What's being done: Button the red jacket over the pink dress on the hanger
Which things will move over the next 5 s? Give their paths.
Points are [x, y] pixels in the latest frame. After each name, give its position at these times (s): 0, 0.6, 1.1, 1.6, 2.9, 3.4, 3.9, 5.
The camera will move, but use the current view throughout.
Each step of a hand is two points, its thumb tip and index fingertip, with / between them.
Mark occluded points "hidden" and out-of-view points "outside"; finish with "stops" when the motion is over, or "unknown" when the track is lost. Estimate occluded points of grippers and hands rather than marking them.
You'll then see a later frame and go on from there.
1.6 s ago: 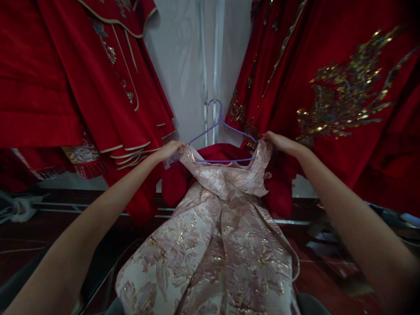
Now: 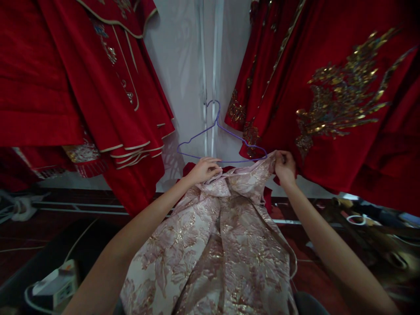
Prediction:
pink brocade dress: [217, 238] [216, 237] [215, 236] [216, 237] [217, 236] [215, 253] stops
short red jacket with clasps: [224, 170] [224, 170] [224, 170] [224, 170] [199, 166] [194, 162] [206, 154] [219, 171]
left hand: [222, 170]/[221, 172] [206, 152]/[208, 154] [170, 158]/[174, 162] [181, 143]/[185, 144] [205, 136]/[204, 140] [196, 137]/[198, 141] [197, 141]/[196, 147] [214, 163]/[212, 158]
right hand: [278, 153]/[276, 154] [251, 137]/[253, 140] [251, 137]/[254, 140] [250, 138]/[254, 142] [251, 134]/[257, 143] unknown

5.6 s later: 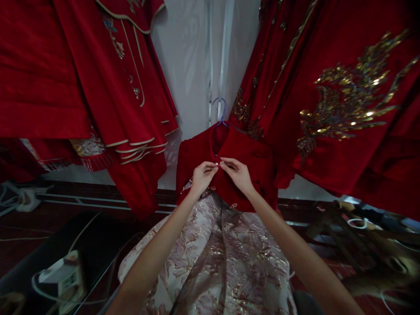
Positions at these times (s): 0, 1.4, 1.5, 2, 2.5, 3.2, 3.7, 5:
left hand: [217, 168]/[215, 167] [221, 168]/[221, 169] [221, 167]/[222, 167] [215, 170]/[223, 174] [210, 184]/[209, 182] [198, 176]/[193, 171] [199, 174]/[197, 171] [196, 175]/[196, 171]
right hand: [223, 165]/[220, 159] [222, 165]/[220, 157] [223, 165]/[221, 156] [230, 177]/[230, 172] [212, 190]/[215, 185] [214, 181]/[217, 178] [211, 189]/[215, 185] [202, 171]/[202, 170]

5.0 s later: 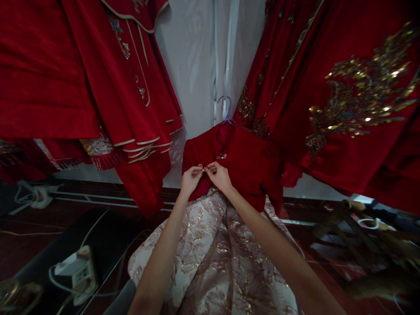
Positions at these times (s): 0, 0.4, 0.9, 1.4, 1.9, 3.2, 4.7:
left hand: [202, 173]/[202, 170] [205, 200]/[203, 191] [210, 199]/[206, 193] [210, 196]/[208, 192] [209, 197]/[209, 194] [212, 197]/[210, 196] [228, 160]/[227, 157]
right hand: [208, 169]/[208, 169] [224, 192]/[223, 187] [218, 196]/[220, 193] [211, 192]/[212, 190] [214, 192]/[213, 190] [216, 195]/[215, 193] [244, 197]/[239, 197]

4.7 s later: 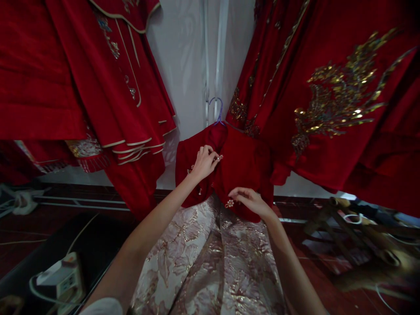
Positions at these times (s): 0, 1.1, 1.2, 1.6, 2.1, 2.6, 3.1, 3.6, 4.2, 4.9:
pink brocade dress: [215, 249] [215, 249] [215, 249] [215, 249] [215, 249] [215, 231] [216, 231] [215, 234] stops
short red jacket with clasps: [224, 170] [222, 137] [222, 137] [223, 137] [223, 139] [244, 160] [271, 187] stops
right hand: [234, 196]/[230, 196] [256, 135]/[254, 133] [259, 132]/[258, 129] [258, 137]/[259, 130] [261, 139]/[261, 134] unknown

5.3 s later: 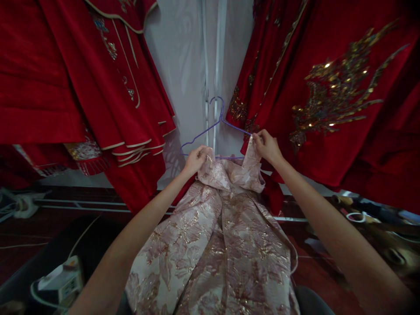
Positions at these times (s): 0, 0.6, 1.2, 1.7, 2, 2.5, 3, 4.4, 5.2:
short red jacket with clasps: [272, 194] [272, 194] [272, 194] [183, 182] [176, 165] [198, 162] [200, 158] [219, 153] [223, 167]
left hand: [206, 150]/[209, 151] [174, 155]/[177, 155] [178, 154]/[182, 154] [185, 168]/[185, 169] [179, 137]/[179, 138] [209, 130]/[209, 134] [203, 137]/[203, 141] [210, 142]/[209, 142] [216, 152]/[219, 155]

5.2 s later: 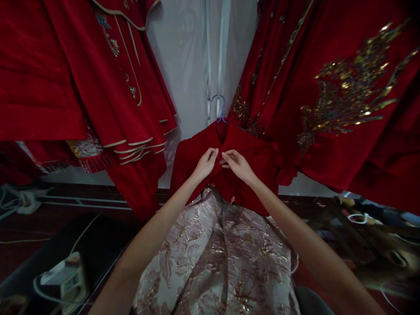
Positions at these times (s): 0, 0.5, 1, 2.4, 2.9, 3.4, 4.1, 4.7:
left hand: [217, 152]/[221, 154] [217, 162]/[214, 157] [217, 164]/[220, 162] [219, 163]/[223, 164] [221, 187]/[218, 181] [200, 175]/[198, 172] [200, 172]/[200, 169] [203, 171]/[202, 170]
right hand: [223, 156]/[225, 157] [224, 159]/[223, 155] [222, 156]/[221, 153] [233, 175]/[231, 165] [222, 183]/[222, 178] [215, 185]/[216, 180] [207, 171]/[207, 167] [208, 170]/[207, 168]

